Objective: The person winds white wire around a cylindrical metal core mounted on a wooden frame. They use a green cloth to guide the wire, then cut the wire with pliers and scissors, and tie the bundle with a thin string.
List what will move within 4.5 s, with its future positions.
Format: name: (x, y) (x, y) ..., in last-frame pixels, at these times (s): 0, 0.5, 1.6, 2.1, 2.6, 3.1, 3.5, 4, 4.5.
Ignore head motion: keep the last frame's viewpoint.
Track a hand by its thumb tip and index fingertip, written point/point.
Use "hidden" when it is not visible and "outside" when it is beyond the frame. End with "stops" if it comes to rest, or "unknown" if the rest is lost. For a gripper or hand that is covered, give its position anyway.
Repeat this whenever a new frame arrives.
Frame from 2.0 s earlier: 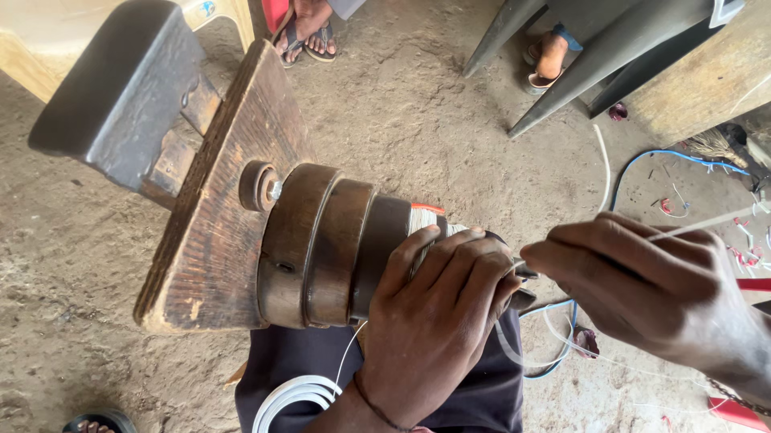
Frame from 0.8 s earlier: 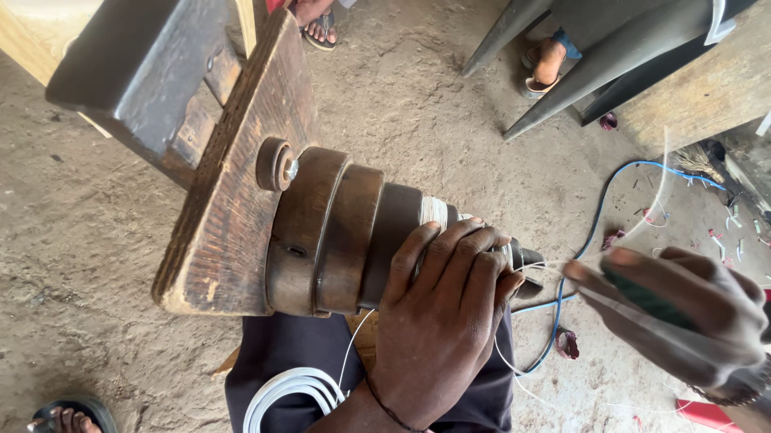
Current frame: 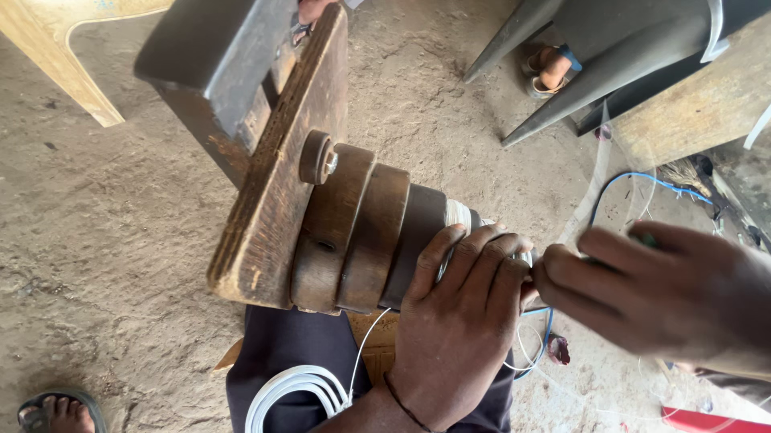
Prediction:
green cloth: (644, 239) hidden (653, 261) (640, 280) (665, 247) (639, 321) (673, 248) (632, 311) (466, 398)
white winding wire: (532, 265) (545, 277) (538, 276) (560, 281) (547, 277) (560, 276) (545, 274) (554, 285) (510, 260)
left hand: (541, 292)/(518, 261) (544, 292)/(522, 260) (540, 297)/(523, 257) (542, 296)/(524, 268) (542, 292)/(524, 267) (542, 292)/(529, 262) (534, 292)/(526, 259) (535, 289)/(520, 265) (530, 266)/(512, 261)
right hand: (580, 281)/(545, 272) (594, 314)/(536, 258) (578, 289)/(556, 279) (587, 285)/(586, 292) (591, 294)/(556, 269) (595, 280)/(591, 284) (585, 300)/(563, 272) (611, 268)/(598, 274) (469, 367)/(466, 356)

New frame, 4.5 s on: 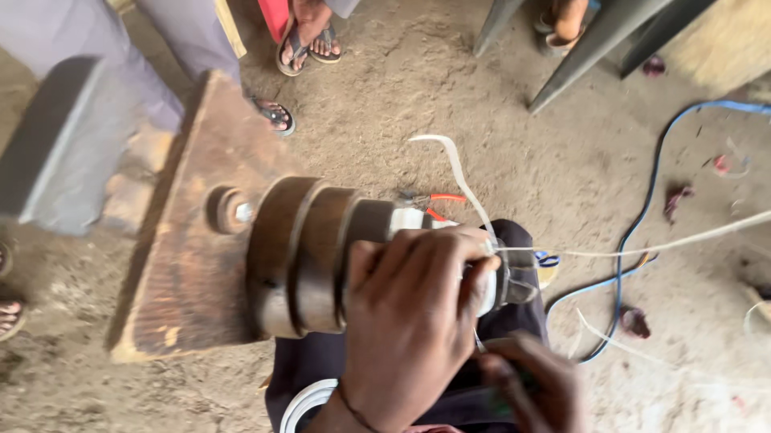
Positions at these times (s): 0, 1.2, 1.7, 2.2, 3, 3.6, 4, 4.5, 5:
green cloth: (496, 395) (581, 231) (597, 274) (643, 296) (635, 262) (685, 270) (677, 250) (637, 277) (748, 167)
white winding wire: (506, 250) (482, 235) (514, 228) (539, 276) (559, 275) (559, 278) (540, 284) (556, 281) (566, 210)
left hand: (495, 263)/(475, 261) (474, 243)/(479, 229) (506, 276)/(500, 240) (505, 281)/(503, 250) (533, 285)/(511, 255) (510, 277)/(504, 256) (510, 295)/(504, 264) (511, 290)/(510, 258) (506, 243)/(491, 228)
right hand: (495, 363)/(493, 351) (567, 208)/(573, 195) (549, 283)/(527, 246) (598, 301)/(563, 270) (589, 294)/(595, 282) (655, 298)/(604, 294) (588, 299)/(570, 281) (577, 295)/(589, 288) (730, 160)/(727, 136)

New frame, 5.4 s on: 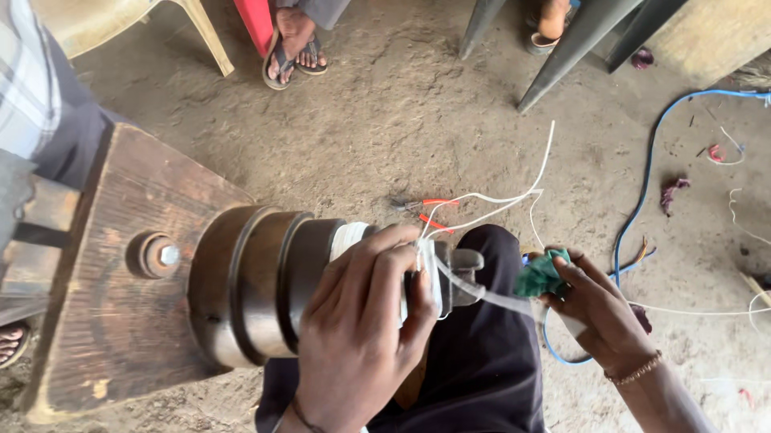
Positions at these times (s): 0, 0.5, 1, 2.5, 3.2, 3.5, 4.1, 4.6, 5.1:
green cloth: (541, 275) (446, 201) (446, 250) (439, 353) (447, 206) (471, 421) (466, 423) (456, 364) hidden
white winding wire: (452, 235) (447, 249) (439, 250) (432, 321) (440, 229) (452, 348) (451, 356) (446, 330) (449, 281)
left hand: (421, 272)/(410, 260) (433, 285)/(424, 277) (429, 282)/(414, 245) (409, 340)/(384, 213) (414, 347)/(395, 228) (422, 324)/(390, 200) (413, 342)/(394, 226) (428, 334)/(397, 209) (414, 345)/(394, 226)
right hand: (565, 264)/(547, 254) (459, 212)/(446, 189) (467, 231)/(429, 227) (451, 362)/(444, 322) (446, 199)/(437, 192) (518, 411)/(484, 376) (512, 424)/(495, 397) (476, 362)/(460, 343) (438, 260)/(433, 251)

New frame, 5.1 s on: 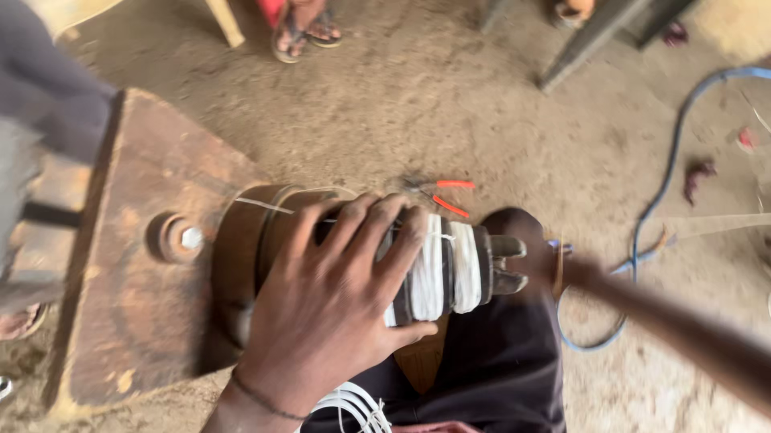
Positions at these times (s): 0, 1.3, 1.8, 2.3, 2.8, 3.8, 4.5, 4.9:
green cloth: hidden (475, 412) (470, 350) hidden hidden (483, 412) (452, 364) (482, 174)
white winding wire: (464, 267) (460, 344) (466, 319) (473, 278) (469, 283) (467, 350) (448, 320) (468, 219)
left hand: (430, 334)/(414, 210) (435, 321)/(408, 191) (431, 328)/(415, 215) (427, 336)/(415, 214) (422, 340)/(415, 219) (425, 343)/(411, 216) (419, 329)/(396, 207) (421, 337)/(411, 216)
right hand: (453, 245)/(449, 236) (498, 404)/(474, 380) (484, 347)/(462, 323) (457, 268)/(450, 251) (479, 259)/(455, 226) (530, 398)/(514, 376) (467, 371)/(452, 337) (495, 192)/(500, 171)

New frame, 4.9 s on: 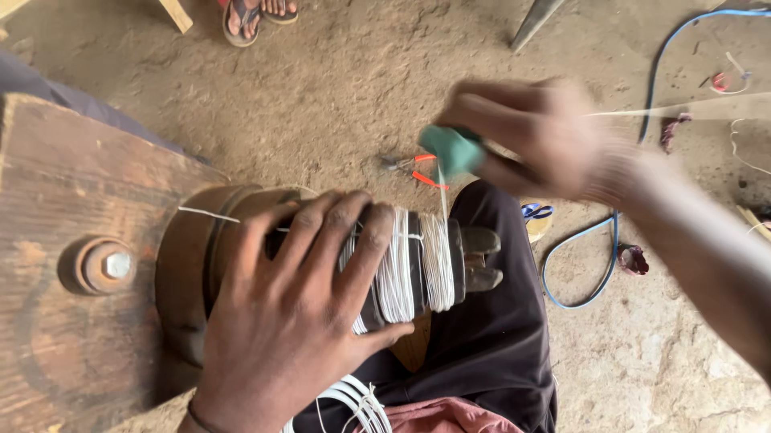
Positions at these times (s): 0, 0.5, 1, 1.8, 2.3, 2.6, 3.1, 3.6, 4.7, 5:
green cloth: (452, 149) (463, 224) (486, 358) (455, 249) (441, 200) (467, 382) (460, 382) (457, 364) (423, 191) (428, 200)
white winding wire: (442, 198) (445, 258) (445, 264) (465, 243) (458, 253) (445, 325) (446, 326) (444, 317) (429, 234) (548, 198)
left hand: (403, 326)/(377, 205) (407, 332)/(384, 213) (402, 326)/(379, 207) (418, 318)/(379, 195) (413, 327)/(384, 200) (420, 323)/(379, 197) (423, 314)/(382, 194) (425, 313)/(381, 192) (419, 338)/(369, 203) (470, 218)/(407, 189)
right hand: (468, 167)/(470, 144) (474, 219)/(467, 195) (495, 271)/(478, 246) (465, 230)/(444, 207) (434, 199)/(425, 188) (496, 355)/(480, 346) (496, 376)/(477, 355) (469, 361)/(442, 341) (433, 186)/(420, 174) (447, 229)/(434, 209)

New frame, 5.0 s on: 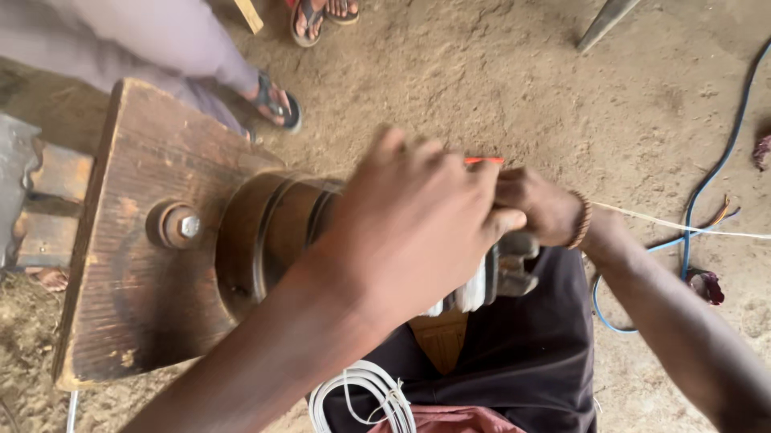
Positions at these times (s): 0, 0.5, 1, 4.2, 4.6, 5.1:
green cloth: (472, 199) (477, 212) (481, 220) hidden hidden hidden
orange-handled pliers: (482, 161) (482, 161) (482, 161) (487, 215) (634, 357) (563, 373)
white winding wire: (602, 207) (584, 258) (458, 217) (470, 272) (526, 216) (507, 218)
left hand: (513, 219)/(451, 186) (478, 214)/(461, 203) (423, 214)/(428, 201) (424, 329)/(410, 339) (453, 239)/(449, 245) (442, 219)/(452, 211)
right hand: (490, 232)/(478, 211) (452, 243)/(442, 213) (486, 235)/(491, 216) (498, 228)/(498, 231) (642, 376)/(646, 356) outside/(546, 359)

